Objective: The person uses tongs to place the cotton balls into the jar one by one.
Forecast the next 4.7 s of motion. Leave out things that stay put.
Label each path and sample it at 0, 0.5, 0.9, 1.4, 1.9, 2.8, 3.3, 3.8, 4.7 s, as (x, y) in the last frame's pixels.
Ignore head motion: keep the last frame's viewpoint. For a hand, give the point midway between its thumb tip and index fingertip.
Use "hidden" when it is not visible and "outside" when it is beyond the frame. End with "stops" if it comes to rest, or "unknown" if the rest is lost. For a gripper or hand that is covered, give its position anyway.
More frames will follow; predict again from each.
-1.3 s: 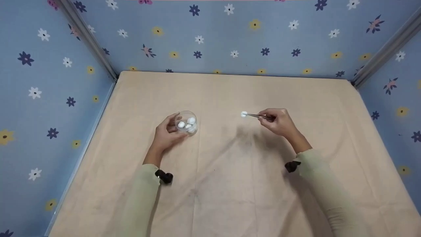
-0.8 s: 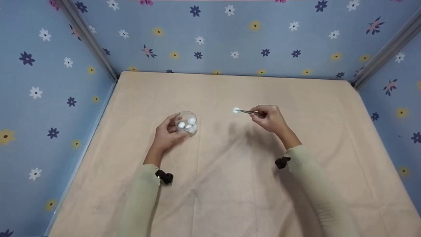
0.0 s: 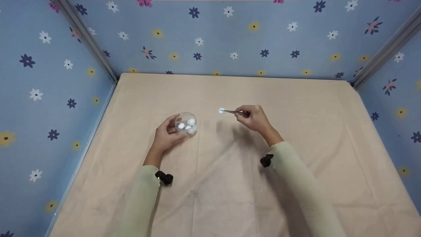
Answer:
metal tweezers: (236, 113) (225, 114) (219, 113) (210, 115) (204, 117) (203, 118) (207, 119) (212, 118) (232, 122)
white cotton ball: (221, 111) (211, 112) (205, 111) (197, 113) (190, 115) hidden hidden hidden hidden
right hand: (231, 111) (220, 112) (215, 111) (206, 113) (199, 115) (198, 116) (201, 116) (208, 116) (228, 120)

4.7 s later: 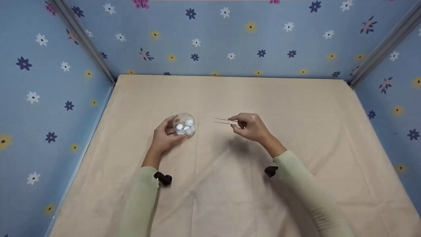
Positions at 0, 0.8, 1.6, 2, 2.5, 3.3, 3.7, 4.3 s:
metal tweezers: (230, 122) (253, 122) (262, 118) (262, 118) (264, 117) (261, 122) (260, 126) (259, 131)
right hand: (226, 120) (248, 121) (258, 117) (257, 117) (257, 116) (253, 119) (253, 122) (252, 124)

